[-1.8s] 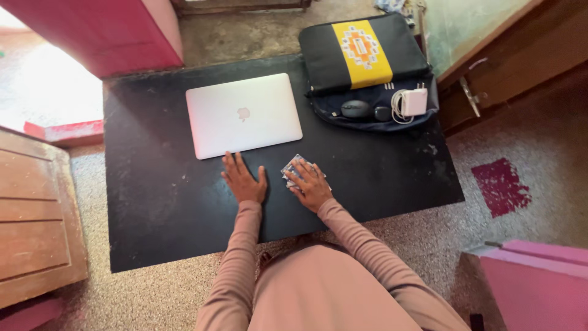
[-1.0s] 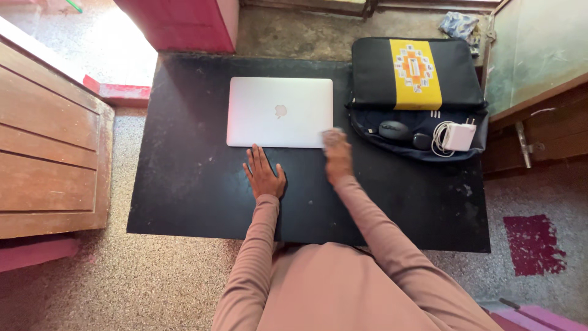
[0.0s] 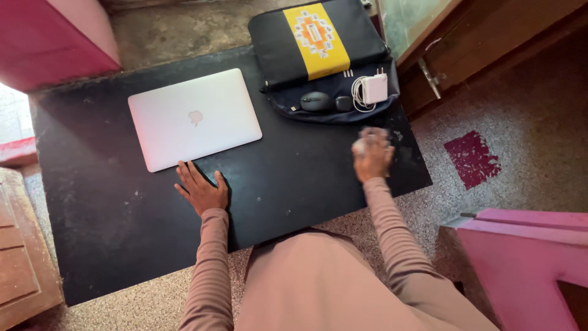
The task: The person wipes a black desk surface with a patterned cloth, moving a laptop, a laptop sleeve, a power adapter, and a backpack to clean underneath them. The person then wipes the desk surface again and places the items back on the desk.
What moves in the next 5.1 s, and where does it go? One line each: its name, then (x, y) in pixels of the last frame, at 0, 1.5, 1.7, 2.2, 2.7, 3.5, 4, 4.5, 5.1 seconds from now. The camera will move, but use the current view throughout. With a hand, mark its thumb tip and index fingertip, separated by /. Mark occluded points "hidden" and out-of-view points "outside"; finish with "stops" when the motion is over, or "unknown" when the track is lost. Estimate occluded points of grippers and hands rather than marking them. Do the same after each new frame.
patterned cloth: (369, 143) (336, 157) (296, 174) (384, 130) (328, 150) (397, 147) (281, 142) (270, 130) (228, 169)
left hand: (217, 172)/(187, 161) (226, 171)/(208, 161) (225, 171)/(207, 162) (220, 170)/(202, 162) (221, 169)/(201, 161) (221, 172)/(197, 162) (218, 176)/(195, 167) (218, 174)/(195, 165) (210, 181)/(191, 169)
right hand: (353, 149)/(365, 130) (319, 174)/(327, 148) (286, 198)/(285, 171) (374, 139)/(382, 120) (321, 169)/(326, 146) (378, 154)/(395, 137) (282, 160)/(278, 138) (274, 143)/(262, 129) (237, 163)/(232, 159)

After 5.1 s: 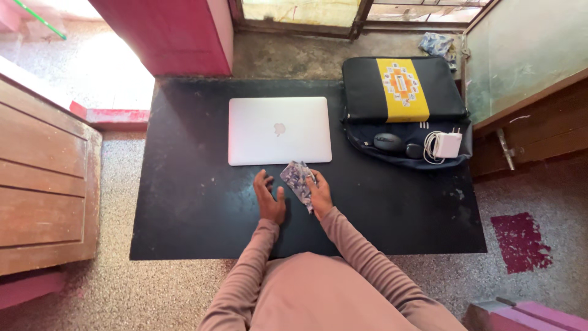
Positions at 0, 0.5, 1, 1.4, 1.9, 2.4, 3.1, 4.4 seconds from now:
patterned cloth: (298, 180) (292, 154) (304, 143) (215, 137) (290, 103) (309, 112) (260, 103) (321, 143)
left hand: (283, 186)/(269, 171) (294, 166)/(286, 143) (309, 160)/(305, 136) (229, 144)/(214, 131) (297, 115)/(282, 98) (333, 125)/(316, 96) (286, 118)/(265, 96) (303, 154)/(299, 135)
right hand: (307, 177)/(303, 172) (320, 163)/(314, 154) (327, 179)/(333, 164) (327, 177)/(332, 162) (326, 173)/(333, 158) (323, 171)/(330, 158) (321, 174)/(328, 162) (314, 160)/(321, 139)

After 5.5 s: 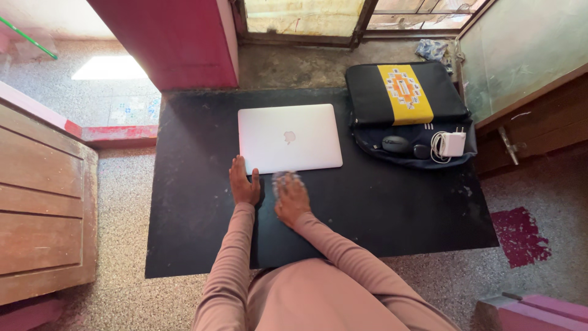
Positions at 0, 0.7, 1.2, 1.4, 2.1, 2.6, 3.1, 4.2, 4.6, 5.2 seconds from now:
patterned cloth: (286, 184) (254, 187) (231, 187) (221, 179) (227, 125) (163, 115) (303, 96) (149, 137) (264, 190) (275, 219)
left hand: (256, 168)/(240, 156) (256, 195)/(244, 178) (261, 199)/(242, 179) (248, 192)/(233, 172) (239, 142)/(233, 123) (174, 120)/(169, 107) (306, 109)/(307, 95) (156, 133)/(143, 125) (242, 201)/(251, 192) (257, 219)/(269, 211)
right hand: (278, 200)/(281, 177) (272, 184)/(260, 184) (315, 188)/(321, 175) (314, 188)/(320, 176) (314, 183)/(318, 174) (313, 180)/(317, 173) (310, 179)/(316, 171) (316, 183)/(321, 175) (257, 219)/(255, 193) (286, 208)/(291, 192)

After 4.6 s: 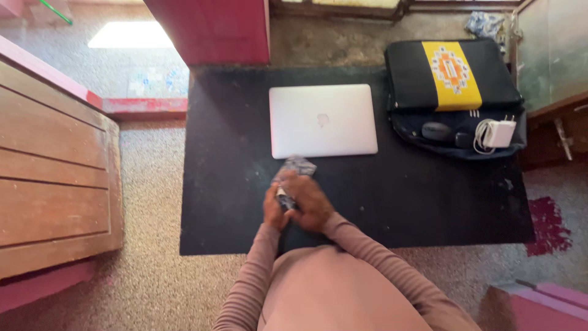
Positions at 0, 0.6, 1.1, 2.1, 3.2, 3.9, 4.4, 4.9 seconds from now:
patterned cloth: (294, 177) (304, 206) (370, 176) (378, 191) (445, 190) (447, 189) (515, 184) (474, 181)
black and yellow laptop sleeve: (451, 74) (451, 74) (451, 74) (451, 74) (454, 76) (456, 75) (444, 96) (391, 175)
left hand: (270, 185)/(278, 175) (285, 204)/(297, 197) (256, 195)/(253, 191) (330, 189)/(328, 182) (438, 88)/(408, 99) (443, 86)/(432, 83) (414, 129)/(421, 121) (357, 200)/(365, 193)
right hand: (290, 208)/(289, 182) (316, 196)/(321, 179) (363, 188)/(371, 181) (393, 183)/(395, 179) (452, 199)/(465, 191) (454, 198)/(464, 192) (493, 198)/(504, 193) (458, 184)/(477, 167)

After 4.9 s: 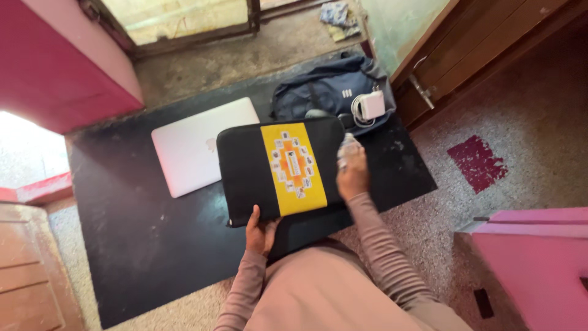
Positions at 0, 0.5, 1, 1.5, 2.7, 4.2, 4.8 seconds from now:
patterned cloth: (347, 151) (274, 155) (338, 179) (296, 190) (257, 161) (327, 150) (322, 148)
silver laptop: (210, 145) (210, 145) (210, 145) (210, 145) (213, 135) (215, 126) (215, 126)
black and yellow laptop sleeve: (291, 168) (278, 184) (197, 240) (169, 247) (175, 219) stops
left hand: (256, 205)/(267, 194) (237, 223)/(253, 211) (151, 293)/(161, 274) (128, 297)/(151, 292) (193, 162)/(168, 153) (224, 159)/(213, 159) (231, 158)/(225, 154)
right hand: (336, 158)/(345, 138) (270, 173)/(268, 153) (349, 171)/(344, 167) (302, 177)/(295, 169) (245, 161)/(266, 137) (306, 154)/(312, 136) (306, 161)/(313, 140)

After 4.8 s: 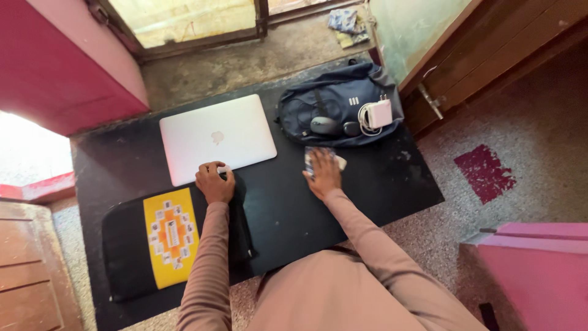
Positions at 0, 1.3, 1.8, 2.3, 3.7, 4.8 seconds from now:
patterned cloth: (322, 160) (405, 170) (425, 176) (424, 177) (356, 190) (374, 180)
white power adapter with cable: (378, 115) (374, 114) (380, 114) (312, 161) (265, 184) (258, 182)
left hand: (231, 170)/(225, 165) (384, 120)/(362, 109) (381, 120)/(368, 105) (311, 165)/(306, 153) (261, 187)/(260, 180) (324, 120)/(293, 108)
right hand: (306, 173)/(313, 151) (392, 185)/(397, 168) (403, 189)/(412, 170) (403, 184)/(418, 170) (363, 183)/(372, 182) (376, 184)/(400, 171)

